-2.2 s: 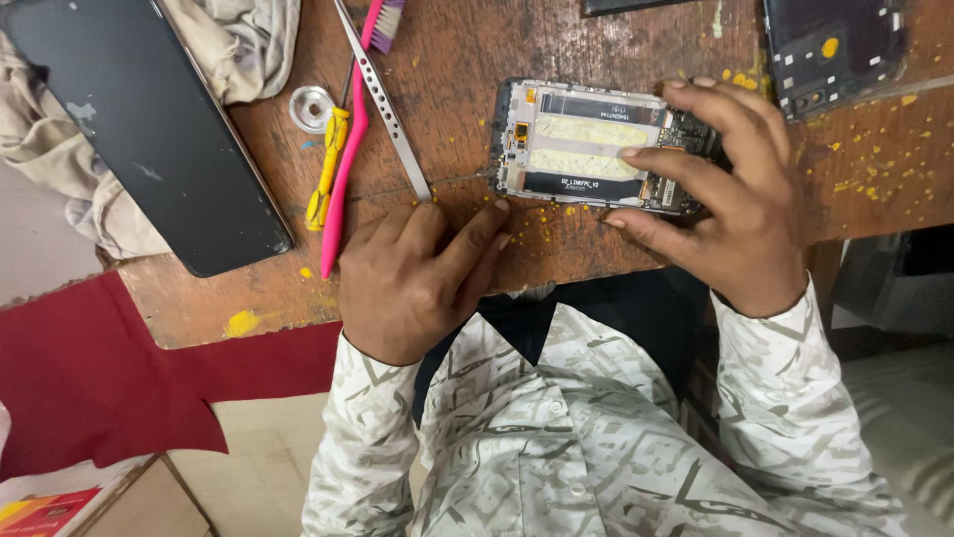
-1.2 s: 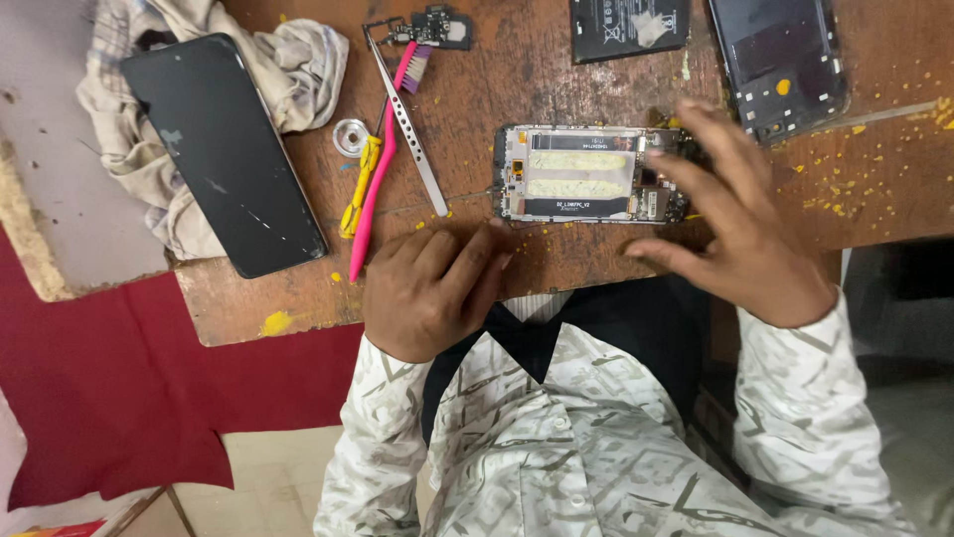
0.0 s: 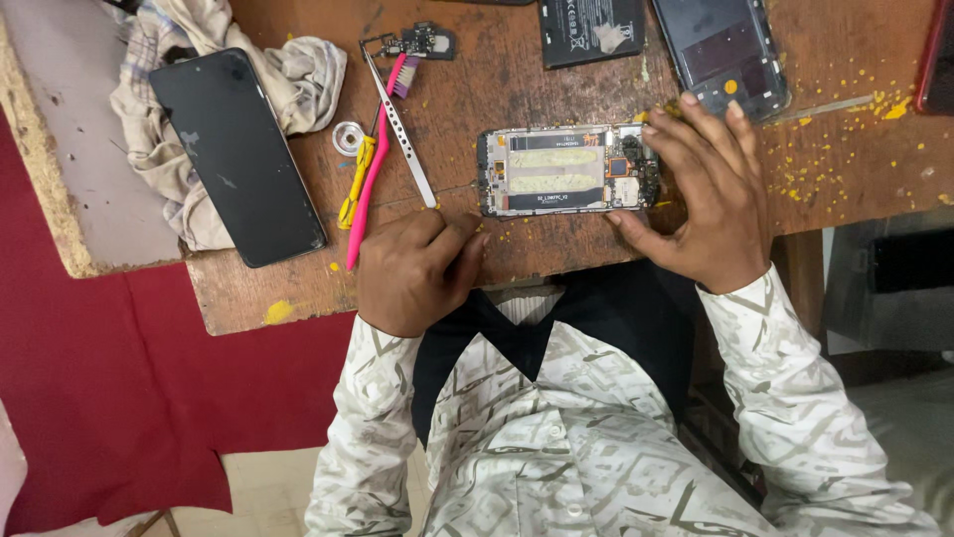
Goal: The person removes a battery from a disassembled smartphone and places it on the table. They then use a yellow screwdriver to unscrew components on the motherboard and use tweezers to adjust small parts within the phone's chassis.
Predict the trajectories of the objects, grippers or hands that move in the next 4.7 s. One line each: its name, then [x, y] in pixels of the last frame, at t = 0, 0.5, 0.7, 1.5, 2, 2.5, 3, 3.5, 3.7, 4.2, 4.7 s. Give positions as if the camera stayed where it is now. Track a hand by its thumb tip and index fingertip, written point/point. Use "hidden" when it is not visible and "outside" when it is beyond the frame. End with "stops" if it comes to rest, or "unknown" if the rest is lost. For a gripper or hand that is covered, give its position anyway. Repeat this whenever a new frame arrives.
opened smartphone chassis: [568, 170] [568, 170] [568, 170] [539, 178] [553, 196] [534, 180] stops
left hand: [483, 238]/[466, 233] [484, 235]/[469, 201] [499, 243]/[482, 190] [506, 257]/[484, 213] [554, 295]/[539, 253] [557, 272]/[550, 245] [530, 255]/[520, 219] [529, 255]/[528, 218] [526, 256]/[530, 220] [520, 249]/[517, 222] [520, 258]/[506, 257]
right hand: [612, 209]/[647, 138] [613, 212]/[634, 162] [612, 213]/[630, 163] [619, 206]/[629, 182] [600, 298]/[603, 180] [599, 260]/[614, 171] [607, 233]/[621, 173] stops

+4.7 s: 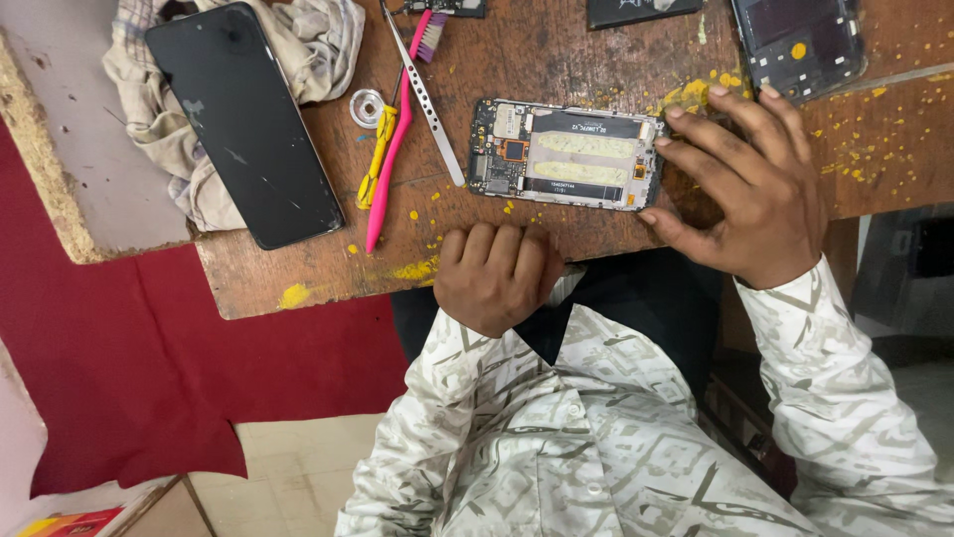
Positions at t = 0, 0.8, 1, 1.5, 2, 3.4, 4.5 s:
yellow screwdriver: [379, 151] [379, 151] [379, 151] [379, 151] [379, 151] [379, 128] [351, 220]
left hand: [551, 236]/[536, 235] [503, 207]/[478, 174] [556, 225]/[507, 180] [566, 245]/[523, 191] [479, 203]/[471, 161] [367, 185]/[351, 160] [357, 250]/[361, 198]
right hand: [644, 210]/[668, 149] [608, 271]/[643, 224] [588, 280]/[612, 231] [587, 241]/[594, 169] [624, 191]/[639, 125] [609, 158]/[629, 92] [623, 155]/[635, 96]

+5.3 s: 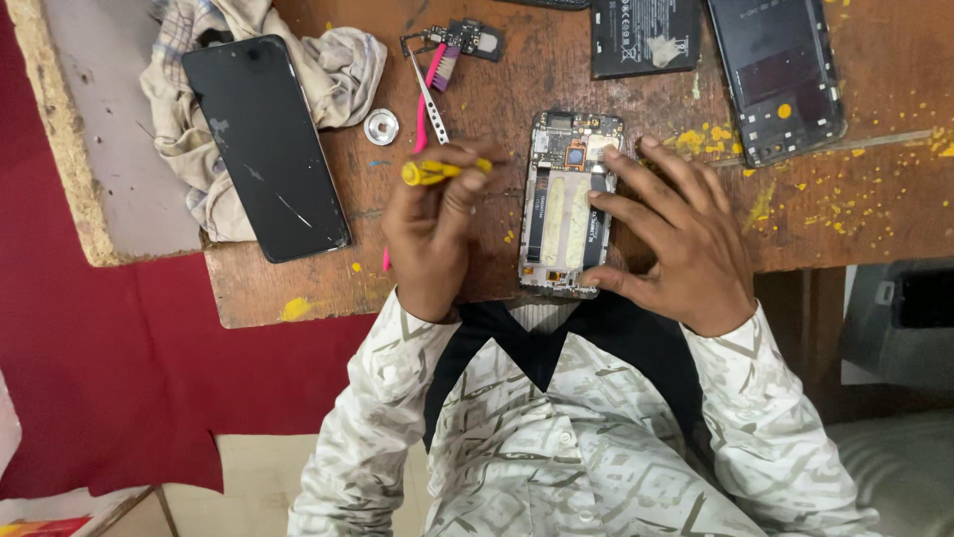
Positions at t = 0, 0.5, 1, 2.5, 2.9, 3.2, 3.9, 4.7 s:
yellow screwdriver: [447, 170] [430, 157] [466, 151] [536, 126] [530, 128] [532, 128] [520, 138] [520, 135]
left hand: [471, 175]/[467, 156] [464, 159]/[461, 139] [496, 160]/[412, 106] [541, 135]/[545, 80] [544, 144]/[540, 86] [563, 142]/[538, 71] [552, 155]/[520, 91] [557, 149]/[509, 117]
right hand: [579, 285]/[595, 202] [576, 278]/[589, 197] [580, 268]/[593, 200] [582, 221]/[597, 145] [557, 197]/[571, 138] stops

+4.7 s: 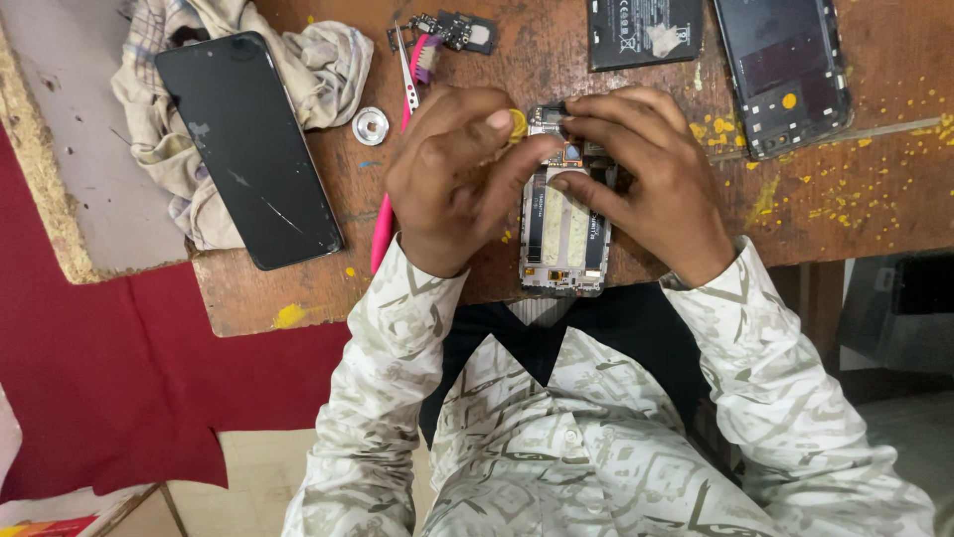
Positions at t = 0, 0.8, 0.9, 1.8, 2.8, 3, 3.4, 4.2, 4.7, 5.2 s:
opened smartphone chassis: [568, 200] [566, 200] [567, 201] [572, 199] [580, 196] [585, 196] [593, 200] stops
yellow screwdriver: [517, 128] [522, 150] [527, 143] [519, 126] [524, 125] [530, 126] [522, 130] [526, 121] [531, 137] [532, 115]
left hand: [557, 144]/[505, 112] [562, 159]/[542, 95] [550, 149]/[546, 92] [530, 134]/[525, 67] [550, 141]/[516, 82] [544, 141]/[521, 85] [524, 139]/[517, 90] [526, 133]/[516, 81] [526, 141]/[514, 88] [527, 124]/[521, 70]
right hand: [559, 187]/[572, 126] [558, 187]/[570, 125] [558, 187]/[571, 126] [601, 243]/[624, 179] [605, 223]/[619, 190] [606, 225]/[624, 191] [655, 248]/[678, 217] [718, 320]/[759, 285] [712, 345]/[762, 300] [704, 368]/[764, 314]

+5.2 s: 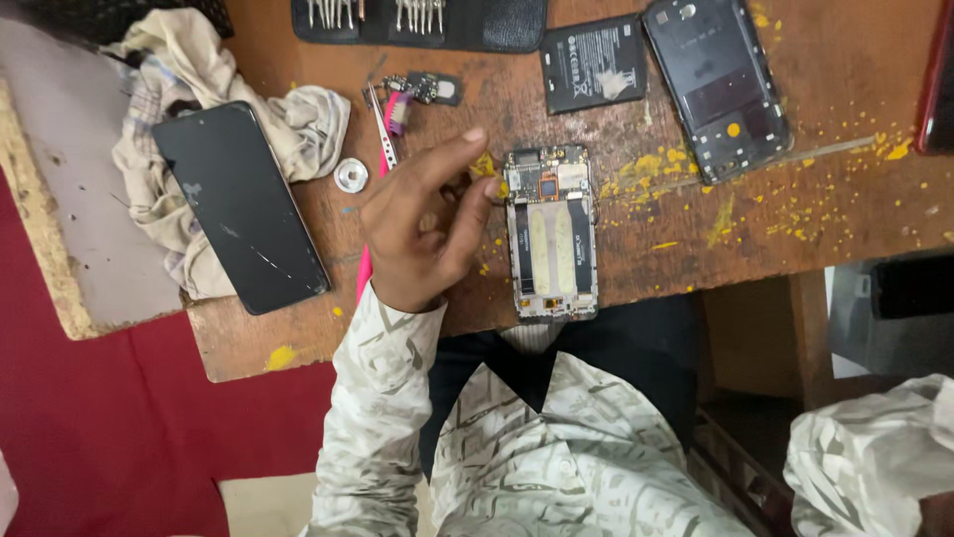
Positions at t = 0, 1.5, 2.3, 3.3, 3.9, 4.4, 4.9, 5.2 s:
yellow screwdriver: [489, 175] hidden hidden [487, 189] [489, 196] [491, 202] [486, 191] [474, 177]
left hand: [487, 181]/[473, 139] [515, 202]/[487, 157] [512, 198]/[485, 157] [499, 196]/[476, 149] [520, 201]/[482, 156] [500, 196]/[482, 154] [518, 193]/[478, 143] [500, 187]/[451, 148]
right hand: [681, 390]/[728, 333] [568, 341]/[564, 289] stops

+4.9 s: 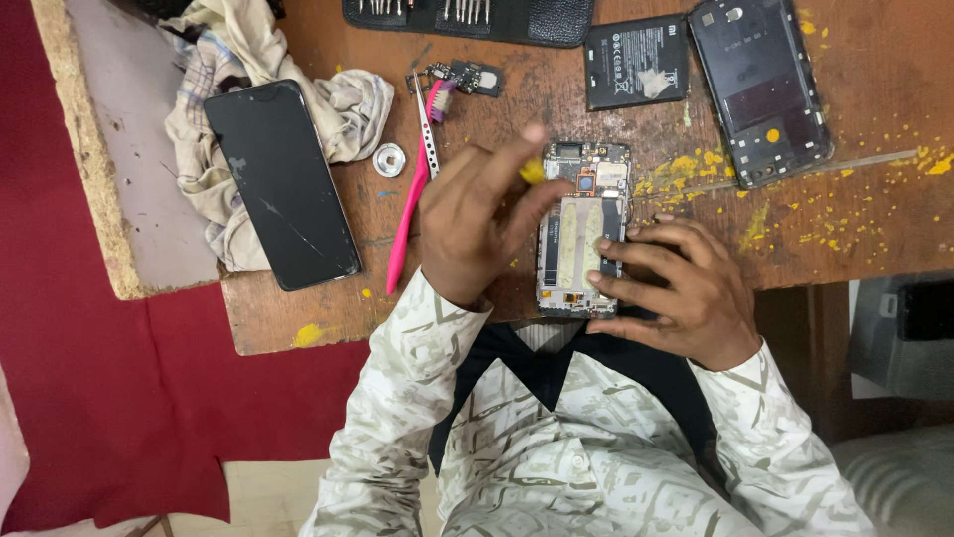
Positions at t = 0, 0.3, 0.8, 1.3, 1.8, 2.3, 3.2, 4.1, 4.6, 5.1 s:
yellow screwdriver: [534, 173] [521, 158] [513, 174] [543, 191] [554, 179] [539, 174] [501, 152] [503, 153] [502, 163] [478, 160]
left hand: [563, 178]/[534, 121] [545, 170]/[504, 126] [525, 178]/[507, 151] [548, 203]/[532, 199] [540, 198]/[530, 192] [532, 193]/[527, 179] [510, 167]/[473, 122] [512, 167]/[473, 122] [521, 173]/[470, 130] [497, 167]/[445, 116]
right hand: [595, 330]/[596, 279] [595, 331]/[596, 279] [600, 332]/[605, 257] [589, 333]/[593, 264] stops

